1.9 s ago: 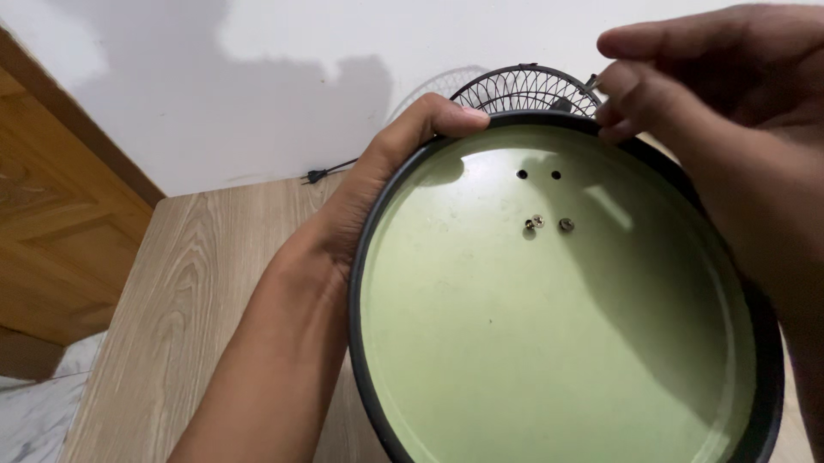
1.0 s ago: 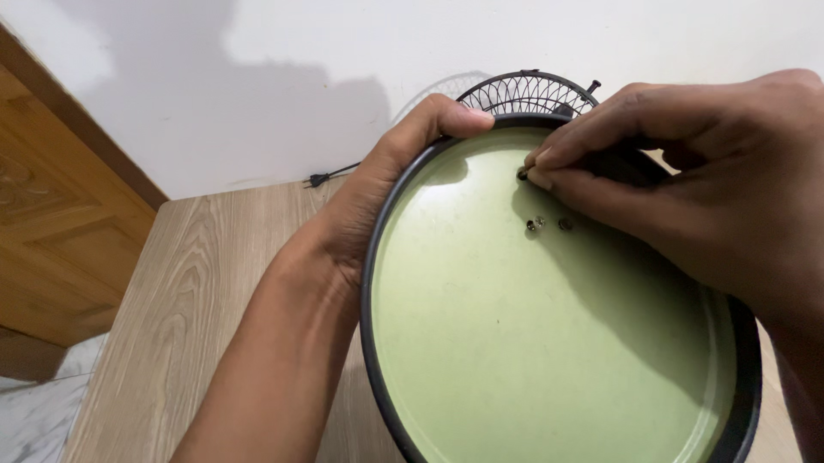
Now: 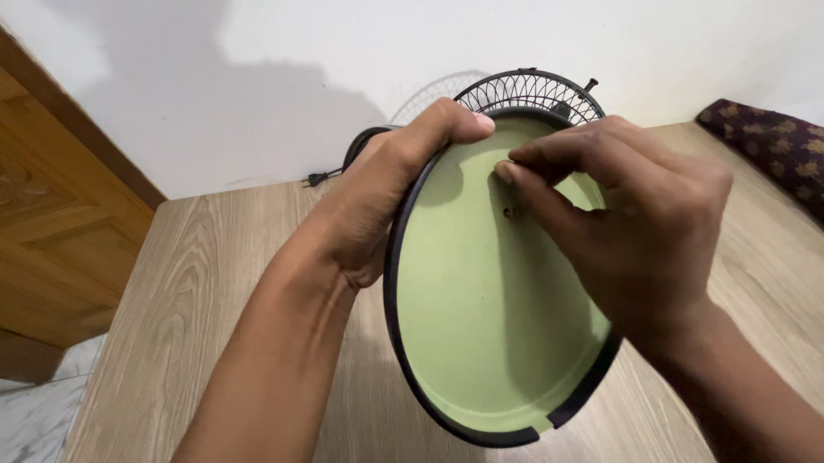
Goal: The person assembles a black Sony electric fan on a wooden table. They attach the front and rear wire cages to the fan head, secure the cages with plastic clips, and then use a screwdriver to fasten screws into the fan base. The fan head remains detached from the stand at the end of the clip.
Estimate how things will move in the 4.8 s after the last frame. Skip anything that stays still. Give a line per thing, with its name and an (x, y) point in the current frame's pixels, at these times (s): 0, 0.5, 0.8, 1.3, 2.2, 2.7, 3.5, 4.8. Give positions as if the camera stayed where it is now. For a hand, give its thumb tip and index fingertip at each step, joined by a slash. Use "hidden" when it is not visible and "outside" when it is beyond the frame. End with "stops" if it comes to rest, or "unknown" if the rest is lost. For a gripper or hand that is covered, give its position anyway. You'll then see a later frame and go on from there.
green round fan base with curved black stand: (502, 283) (484, 298) (478, 301) (472, 305) (464, 290) (463, 283) (458, 276) (445, 286)
yellow and red screwdriver: hidden (692, 334) (692, 334) (692, 334) (692, 334) (689, 311) (533, 241) (520, 254)
small silver screw: hidden hidden hidden hidden hidden (461, 219) (455, 215) (453, 234)
left hand: (472, 116)/(501, 158) (484, 171)/(491, 195) (478, 200)/(475, 218) (498, 234)/(470, 226) (462, 230)/(444, 220) (452, 217)/(443, 220) (443, 210)/(439, 212) (450, 233)/(433, 223)
right hand: (514, 166)/(531, 157) (501, 199)/(512, 194) (501, 225)/(501, 211) (500, 237)/(495, 245) (659, 273)/(698, 259) (689, 334)/(700, 318) (537, 255)/(521, 230) (523, 239)/(530, 265)

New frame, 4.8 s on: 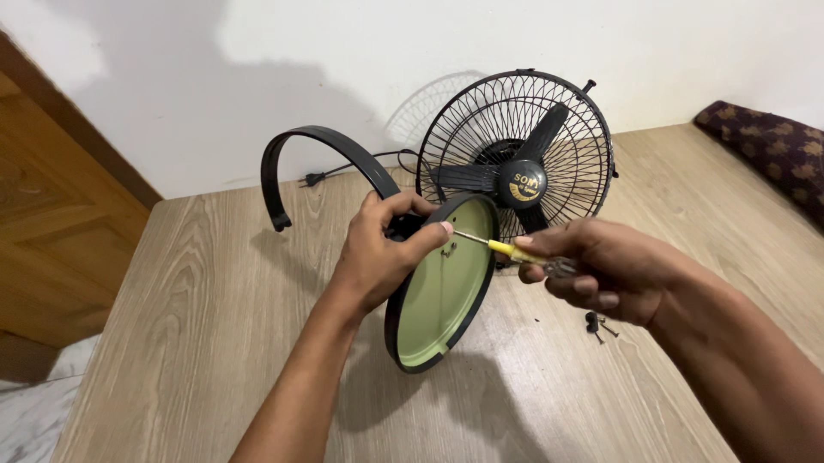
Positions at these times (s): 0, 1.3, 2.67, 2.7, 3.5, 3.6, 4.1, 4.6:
yellow and red screwdriver: (520, 255) (488, 259) (509, 272) (509, 273) (509, 272) (504, 264) (465, 251) (501, 279)
small silver screw: (452, 231) (447, 235) (449, 244) (448, 244) (451, 229) (453, 233) (437, 232) (433, 226)
left hand: (449, 231)/(433, 220) (441, 238)/(428, 223) (441, 241)/(432, 235) (441, 241)/(431, 235) (443, 226)/(437, 218) (449, 224)/(439, 222) (436, 217)/(431, 225) (424, 211)/(428, 215)
right hand: (521, 237)/(527, 263) (493, 267)/(483, 258) (490, 279)/(483, 259) (489, 279)/(483, 261) (496, 247)/(498, 258) (496, 268)/(474, 251) (492, 276)/(468, 245) (505, 257)/(478, 256)

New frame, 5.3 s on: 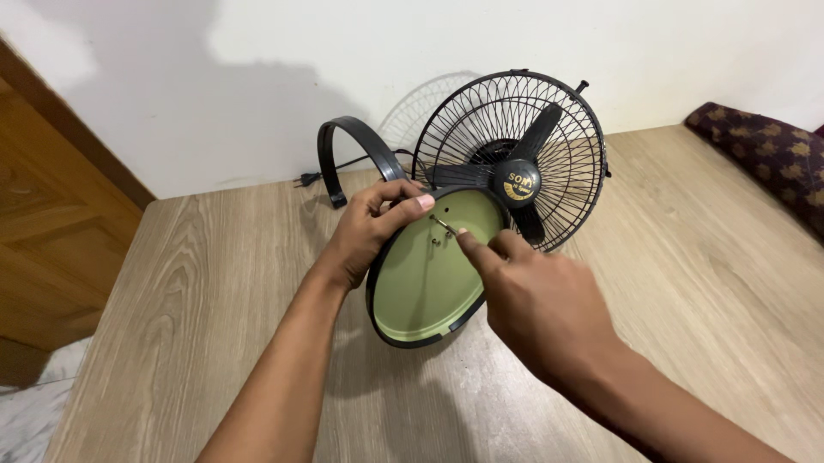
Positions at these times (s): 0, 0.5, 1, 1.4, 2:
yellow and red screwdriver: (452, 230) (474, 263) (479, 271) (470, 254) (467, 257)
left hand: (427, 202)/(427, 210) (430, 212)/(426, 222) (437, 214)/(432, 221) (439, 217)/(434, 225) (437, 221)/(432, 227)
right hand: (508, 280)/(466, 234) (491, 261)/(466, 255) (458, 287)/(468, 270) (479, 281)/(471, 253) (484, 263)/(471, 261)

